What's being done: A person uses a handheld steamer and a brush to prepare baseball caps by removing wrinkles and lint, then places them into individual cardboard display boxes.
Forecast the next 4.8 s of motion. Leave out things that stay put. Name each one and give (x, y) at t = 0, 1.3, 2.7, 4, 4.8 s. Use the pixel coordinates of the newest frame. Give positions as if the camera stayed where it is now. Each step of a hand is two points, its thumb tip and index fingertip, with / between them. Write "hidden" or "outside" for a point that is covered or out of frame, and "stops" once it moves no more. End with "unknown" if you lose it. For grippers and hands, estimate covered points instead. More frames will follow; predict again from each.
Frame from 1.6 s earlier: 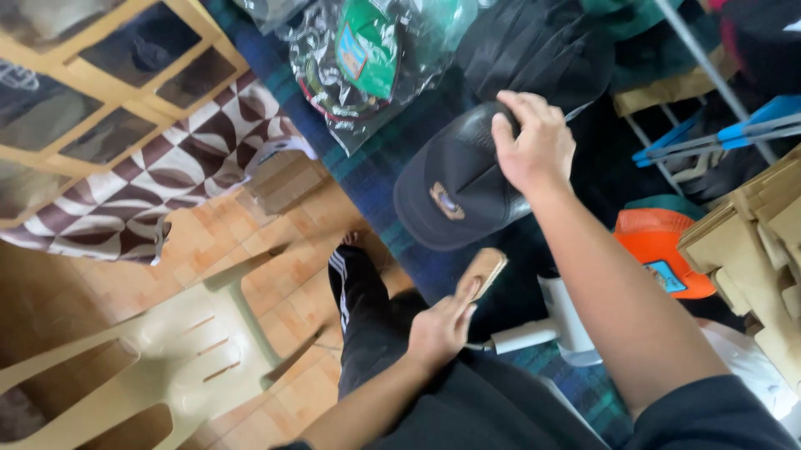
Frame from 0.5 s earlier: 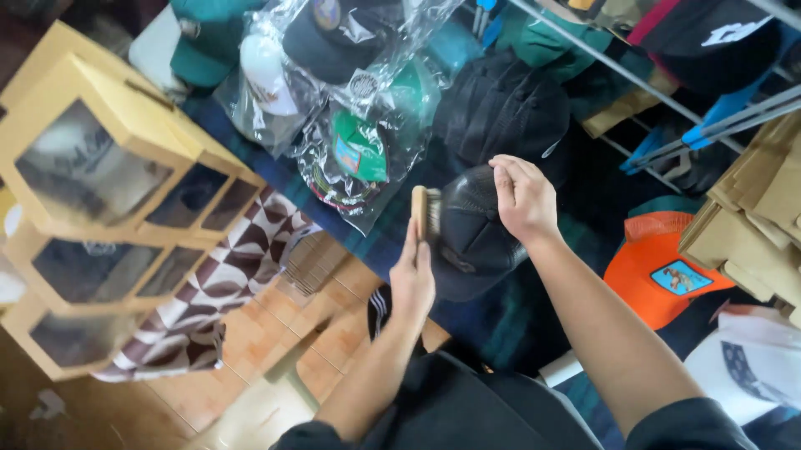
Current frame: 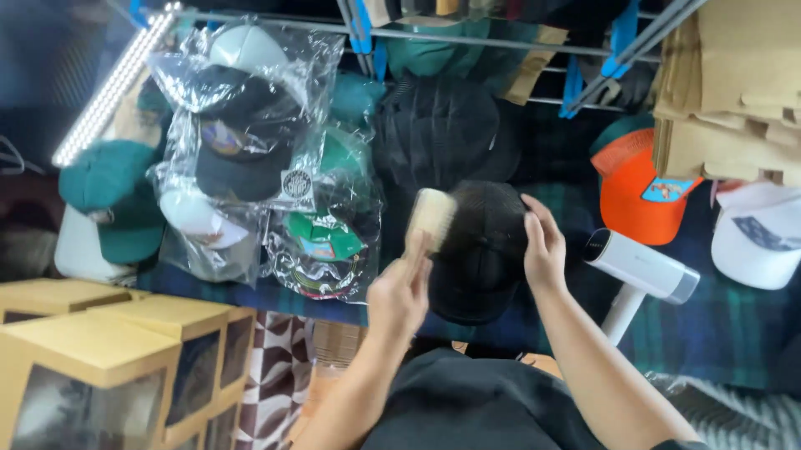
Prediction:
black mesh cap with patch: (482, 247) (447, 228) (492, 261) (480, 259) (472, 271)
wooden brush: (427, 235) (552, 262) (521, 302) stops
white handheld steamer: (638, 273) (638, 273) (574, 253) (563, 156) (480, 159)
left hand: (428, 270)/(429, 245) (554, 288)/(543, 273) (483, 229)/(486, 205) (467, 226)/(466, 198) (444, 213)/(420, 185)
right hand: (535, 213)/(521, 203) (512, 296)/(508, 292) (563, 302)/(584, 281) (581, 195)/(581, 188) (499, 225)/(513, 178)

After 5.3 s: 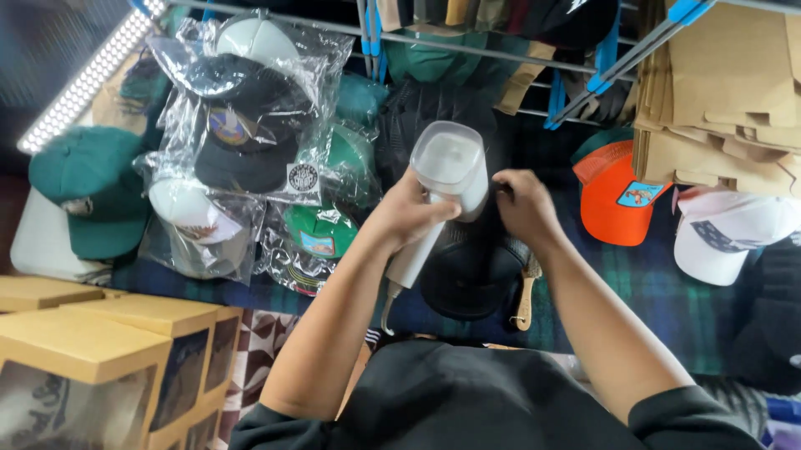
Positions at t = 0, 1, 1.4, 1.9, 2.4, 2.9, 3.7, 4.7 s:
white handheld steamer: (448, 177) (455, 141) (432, 152) (415, 168) (397, 196) (391, 223) (419, 181) (390, 227)
left hand: (459, 207)/(440, 164) (452, 153)/(453, 144) (425, 162)/(428, 158) (408, 178)/(410, 174) (392, 211)/(391, 199) (388, 244)/(384, 228) (424, 227)/(415, 192) (402, 261)/(389, 236)
right hand: (503, 189)/(496, 175) (504, 195)/(499, 183) (503, 193)/(498, 181) (505, 192)/(499, 179) (505, 192)/(498, 180) (507, 191)/(499, 178) (507, 190)/(500, 180) (518, 192)/(503, 178)

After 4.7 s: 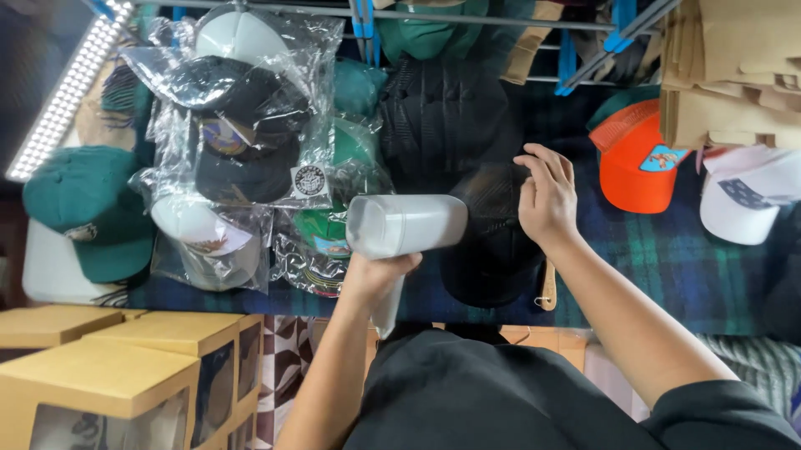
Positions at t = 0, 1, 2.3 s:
black mesh cap with patch: (492, 238) (509, 233) (496, 223)
white handheld steamer: (404, 228) (501, 279) (495, 289)
left hand: (420, 262)/(403, 236) (526, 314)/(487, 269) (517, 315)/(480, 284)
right hand: (535, 177)/(517, 163) (484, 181)/(470, 171) (493, 183)/(473, 172)

